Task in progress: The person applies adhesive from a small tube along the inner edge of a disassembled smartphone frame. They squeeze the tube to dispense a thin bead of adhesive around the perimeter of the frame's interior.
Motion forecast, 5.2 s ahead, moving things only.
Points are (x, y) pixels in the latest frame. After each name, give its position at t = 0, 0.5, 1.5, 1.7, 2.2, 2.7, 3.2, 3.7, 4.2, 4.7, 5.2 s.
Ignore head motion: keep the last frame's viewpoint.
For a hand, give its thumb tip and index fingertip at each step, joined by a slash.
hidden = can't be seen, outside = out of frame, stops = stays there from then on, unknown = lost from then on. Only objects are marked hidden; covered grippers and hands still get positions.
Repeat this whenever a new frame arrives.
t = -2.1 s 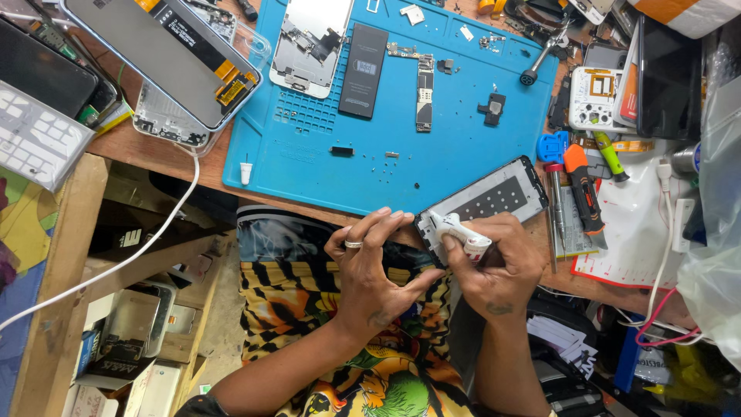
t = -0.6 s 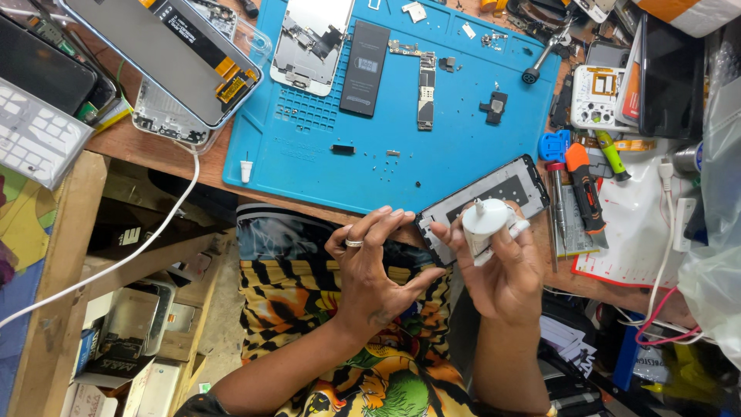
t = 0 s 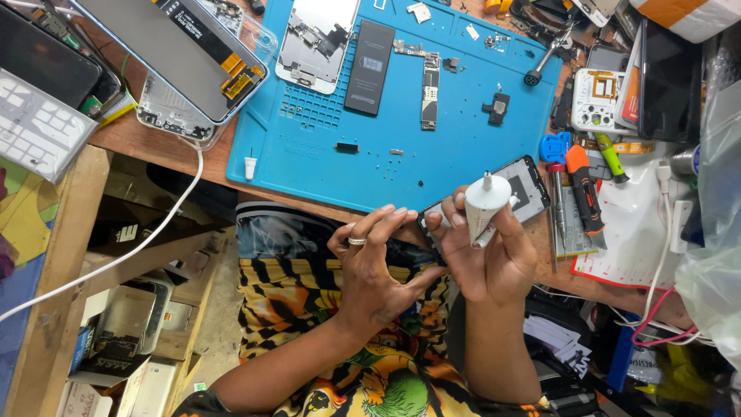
white adhesive tube: (486, 205) (532, 212) (519, 226) (483, 228) (464, 230) (463, 231) (462, 231) (464, 229) (469, 230) (471, 230) (476, 227)
right hand: (512, 208)/(484, 187) (557, 219)/(526, 205) (512, 232)/(530, 224) (472, 235)/(496, 221) (453, 235)/(469, 220) (451, 234)/(468, 219) (452, 233)/(469, 222) (454, 231)/(472, 220) (454, 231)/(473, 220) (457, 228)/(477, 218) (461, 225)/(481, 217)

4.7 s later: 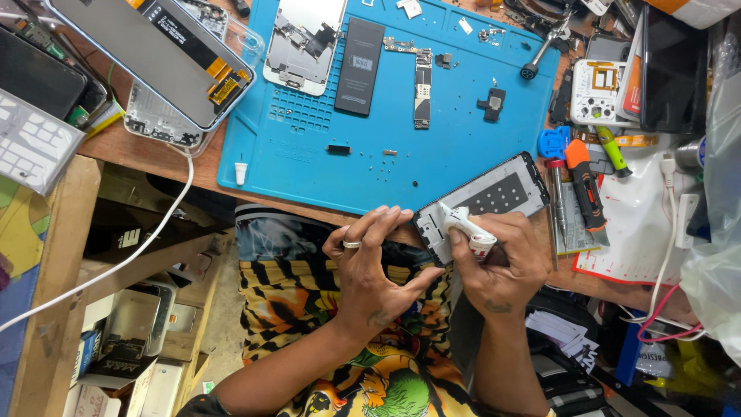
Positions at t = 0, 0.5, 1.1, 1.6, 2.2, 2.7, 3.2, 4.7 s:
white adhesive tube: (468, 229) (473, 226) (469, 228) (474, 226) (472, 226) (550, 220) (502, 265) (592, 270)
black-edged smartphone frame with grey interior: (482, 206) (482, 206) (482, 206) (482, 206) (482, 206) (482, 206) (483, 208) (465, 218)
left hand: (441, 272)/(397, 214) (442, 271)/(398, 213) (442, 271)/(398, 214) (441, 271)/(397, 214) (442, 274)/(396, 214) (438, 270)/(398, 211) (443, 270)/(401, 207) (413, 239)/(400, 178)
right hand: (454, 227)/(473, 218) (458, 224)/(478, 216) (456, 229)/(474, 219) (458, 224)/(481, 217) (457, 225)/(478, 218) (555, 234)/(567, 210) (524, 278)/(503, 250) (608, 279)/(593, 275)

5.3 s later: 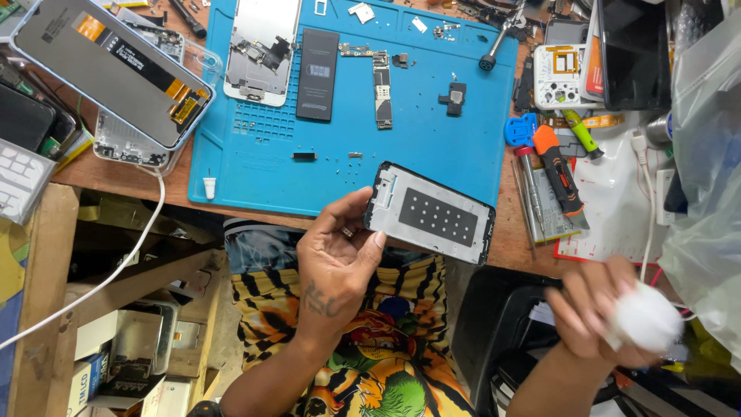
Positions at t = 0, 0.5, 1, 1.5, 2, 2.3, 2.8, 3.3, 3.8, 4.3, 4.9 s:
white adhesive tube: (643, 321) (662, 358) (630, 334) (538, 264) (503, 237) (439, 219) (419, 206) stops
black-edged smartphone frame with grey interior: (431, 213) (431, 221) (451, 216) (447, 212) (441, 206) stops
left hand: (382, 236)/(371, 192) (382, 239)/(373, 195) (405, 224)/(401, 179) (396, 228)/(382, 192) (398, 224)/(382, 176) (397, 226)/(376, 168) (396, 221)/(362, 163) stops
right hand: (654, 338)/(629, 294) (672, 370)/(650, 338) (640, 356)/(623, 310) (537, 272)/(548, 254) (493, 248)/(516, 236) (436, 231)/(452, 208) (414, 217)/(422, 194) (410, 217)/(419, 196) stops

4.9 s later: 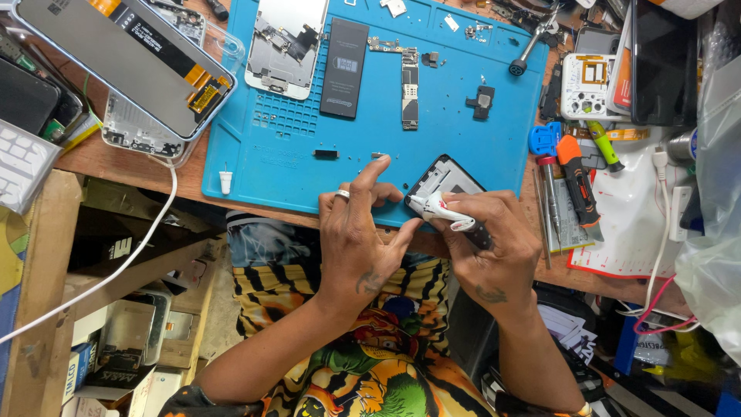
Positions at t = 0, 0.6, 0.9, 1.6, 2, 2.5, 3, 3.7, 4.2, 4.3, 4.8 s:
white adhesive tube: (445, 211) (447, 210) (444, 212) (448, 207) (452, 205) (451, 206) (454, 202) (455, 198) stops
right hand: (433, 219)/(450, 203) (435, 218)/(453, 203) (435, 220)/(452, 205) (441, 214)/(456, 201) (445, 211)/(460, 197) (447, 213)/(460, 199) (450, 210)/(463, 196) (452, 206)/(465, 192) (450, 205)/(467, 191) stops

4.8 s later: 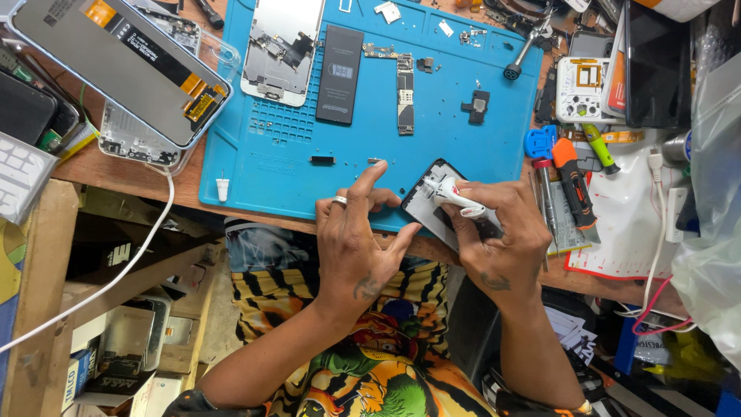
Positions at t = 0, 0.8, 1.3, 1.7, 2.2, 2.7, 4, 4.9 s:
white adhesive tube: (455, 196) (463, 191) (458, 195) (464, 189) (466, 187) stops
right hand: (450, 203)/(464, 190) (453, 196)/(468, 185) (451, 200)/(465, 189) (455, 194)/(468, 184) (454, 193)/(470, 184) (454, 189)/(470, 179) stops

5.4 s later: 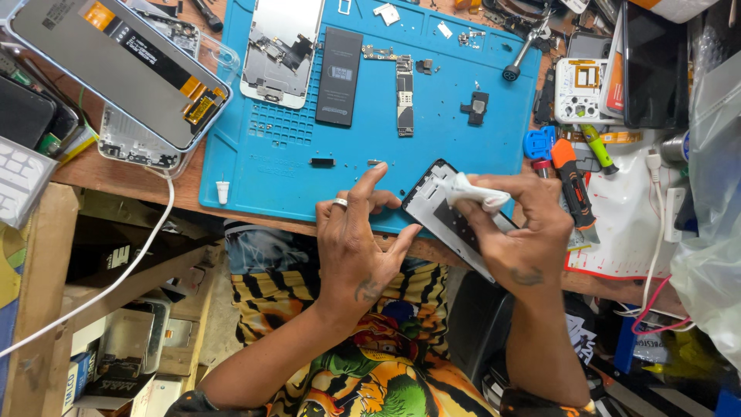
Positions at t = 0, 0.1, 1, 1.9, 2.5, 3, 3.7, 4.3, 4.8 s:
white adhesive tube: (475, 192) (482, 217) (546, 213) (536, 211) (558, 239) (555, 243) (554, 252) (546, 249) (544, 227)
black-edged smartphone frame with grey interior: (461, 219) (461, 219) (461, 219) (461, 219) (471, 226) (472, 226) (474, 226) (470, 221) (473, 219)
left hand: (420, 230)/(381, 166) (423, 233)/(382, 165) (431, 312)/(417, 249) (435, 311)/(413, 246) (463, 286)/(435, 217) (463, 266)/(431, 197) (464, 257)/(436, 191) (430, 229)/(417, 174) (437, 301)/(425, 230)
right hand: (459, 206)/(479, 186) (477, 230)/(491, 204) (559, 222)/(539, 197) (547, 217)/(526, 197) (569, 246)/(551, 225) (564, 249)/(550, 215) (560, 258)/(553, 240) (548, 254)/(548, 238) (533, 236)/(550, 227)

